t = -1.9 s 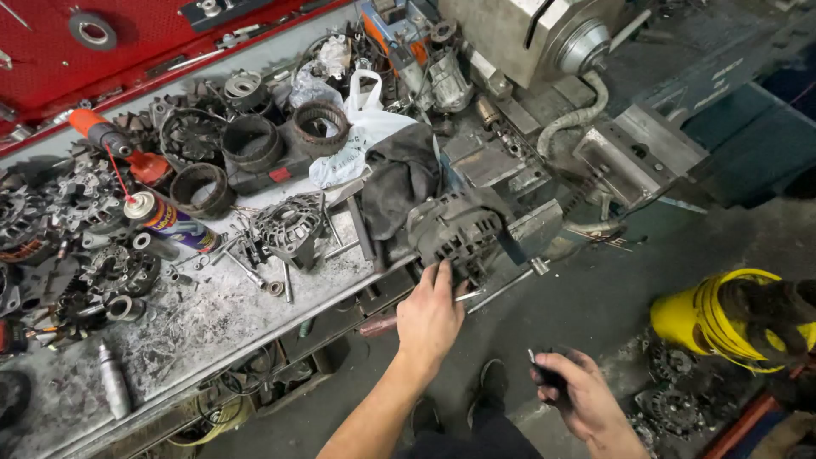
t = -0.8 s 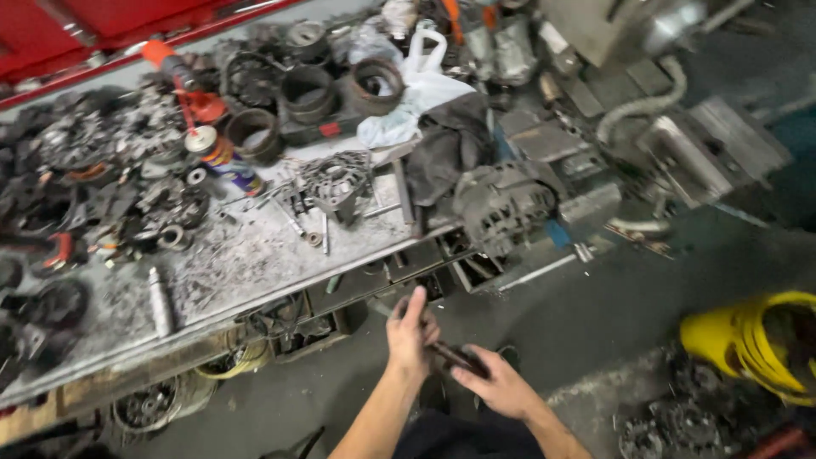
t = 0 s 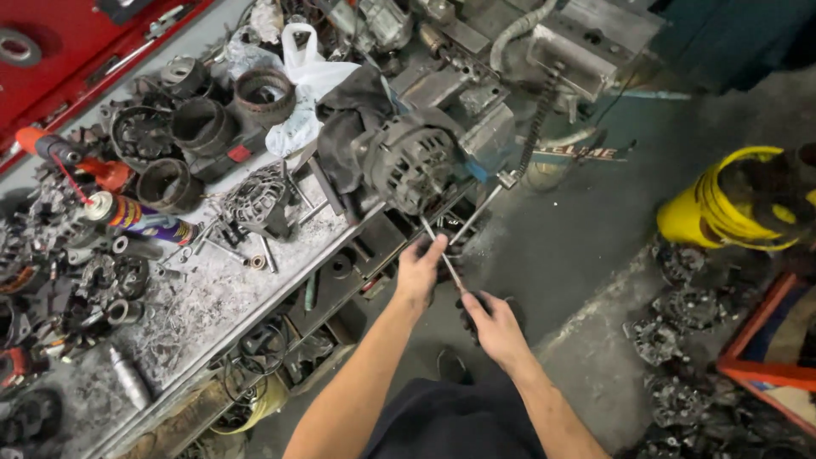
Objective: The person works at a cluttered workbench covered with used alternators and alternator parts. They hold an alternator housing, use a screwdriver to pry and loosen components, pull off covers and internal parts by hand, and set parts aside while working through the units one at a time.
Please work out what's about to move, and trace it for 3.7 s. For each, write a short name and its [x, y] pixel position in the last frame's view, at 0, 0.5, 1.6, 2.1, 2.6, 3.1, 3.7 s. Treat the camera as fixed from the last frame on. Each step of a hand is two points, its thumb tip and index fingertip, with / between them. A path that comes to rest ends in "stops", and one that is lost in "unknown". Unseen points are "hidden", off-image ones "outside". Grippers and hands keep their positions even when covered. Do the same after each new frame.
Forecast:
long screwdriver with reddish handle: [455, 278] [455, 260] [481, 253] [505, 306] [513, 308] [509, 311] [511, 240]
small dark voltage regulator: hidden [409, 188] [395, 199] [388, 203] [384, 205] [388, 232] [436, 297]
left hand: [441, 235]/[439, 239] [435, 216]/[427, 220] [438, 204]/[407, 207] [427, 203]/[390, 202] [416, 204]/[387, 192] [399, 229]/[391, 216] [426, 306]/[428, 289]
right hand: [466, 295]/[463, 313] [462, 276]/[460, 305] [483, 277]/[488, 256] [501, 332]/[506, 331] [505, 333]/[510, 339] [513, 337]/[509, 329] [483, 310]/[503, 297]

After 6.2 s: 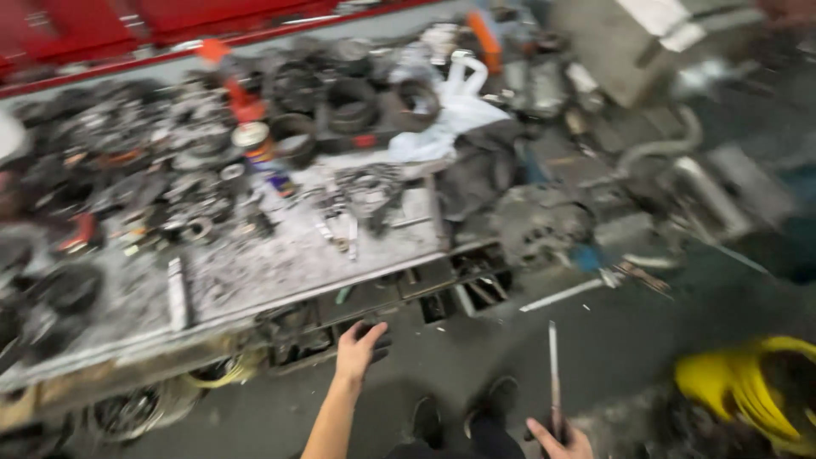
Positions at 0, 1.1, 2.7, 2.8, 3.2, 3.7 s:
dirty gray alternator: [544, 223] [544, 223] [516, 217] stops
long screwdriver with reddish handle: [555, 389] hidden [454, 122] stops
small dark voltage regulator: [372, 338] [421, 224] hidden hidden hidden hidden
steel vise handle: [561, 295] [561, 295] hidden [580, 321] [581, 323] [594, 259]
left hand: [380, 327]/[382, 327] [425, 163]/[448, 180] [498, 197]/[511, 217] [498, 197]/[513, 215] [500, 199]/[506, 216] [505, 193]/[524, 217]
right hand: [534, 428]/[539, 435] [556, 367]/[546, 358] unknown

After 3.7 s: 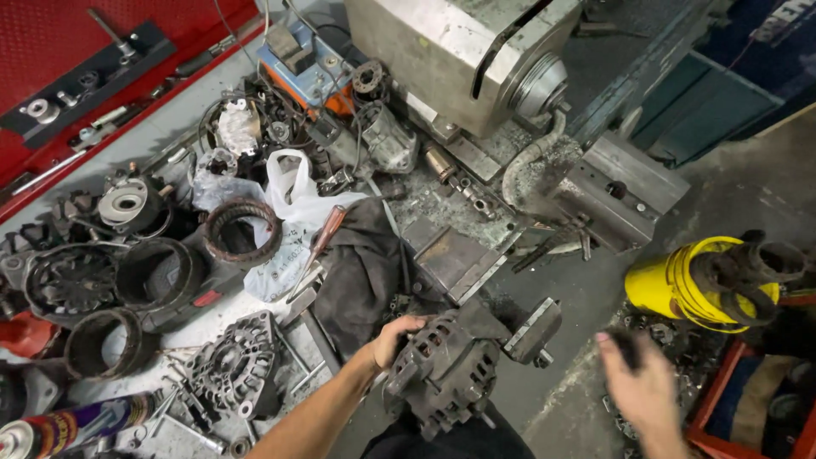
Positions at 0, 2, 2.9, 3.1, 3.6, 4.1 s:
dirty gray alternator: [444, 370] [388, 419] outside outside outside outside
left hand: [419, 321]/[451, 325] [323, 439]/[340, 407] outside outside outside outside
right hand: [602, 345]/[609, 336] [459, 389]/[439, 399] outside outside outside outside

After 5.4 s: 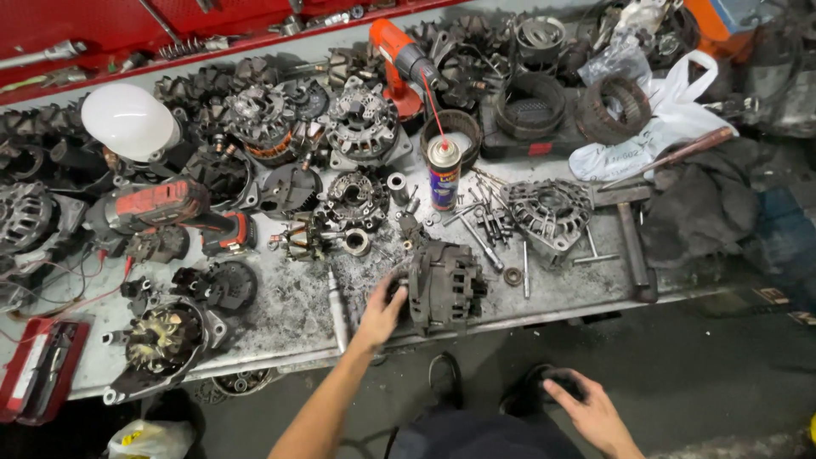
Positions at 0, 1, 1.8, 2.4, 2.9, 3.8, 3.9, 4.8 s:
dirty gray alternator: [444, 284] [450, 282] [442, 281] [447, 282] [437, 273] [460, 283] [458, 285] [465, 281]
steel T-handle socket wrench: [525, 268] [525, 268] [521, 259] [539, 247] [588, 282] [560, 267] [526, 261] [491, 237]
left hand: [404, 285]/[399, 267] [413, 279]/[414, 278] [433, 265]/[409, 260] [431, 260]/[415, 261] [391, 253]/[399, 259] [441, 291]/[418, 248] [472, 316]/[428, 252] [457, 336]/[432, 257]
right hand: [548, 385]/[544, 380] [544, 400]/[545, 398] [516, 261]/[539, 270] [517, 237]/[528, 249] [587, 291]/[582, 263] [554, 264]/[539, 263] [515, 254]/[506, 256] [481, 241]/[477, 223]

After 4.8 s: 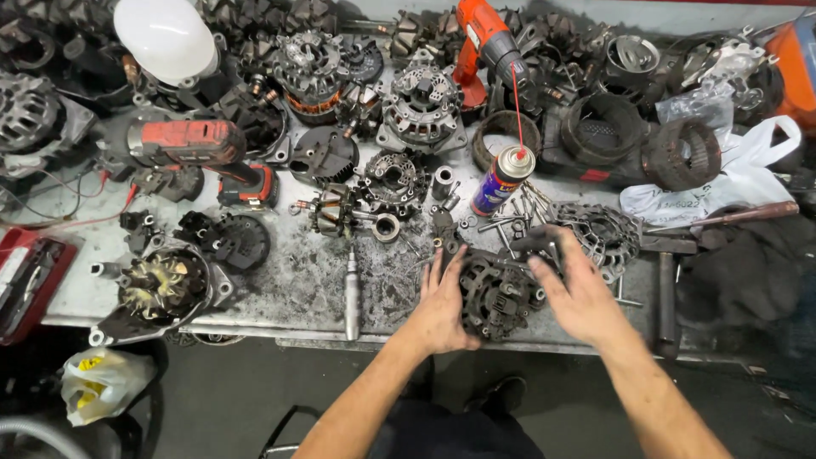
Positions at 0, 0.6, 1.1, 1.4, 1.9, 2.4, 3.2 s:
steel T-handle socket wrench: [548, 259] [540, 265] [528, 262] [524, 280] [566, 282] [526, 263] [542, 270]
left hand: [475, 347]/[465, 260] [468, 343]/[465, 260] [460, 342]/[469, 261] [453, 335]/[471, 258] [469, 340]/[470, 254] [512, 271]/[513, 266] [517, 265]/[529, 256]
right hand: [536, 260]/[533, 239] [550, 237]/[553, 234] [514, 279]/[524, 278] [531, 310]/[533, 312] [558, 259]/[603, 245] [537, 286]/[519, 264] [563, 275]/[568, 239]

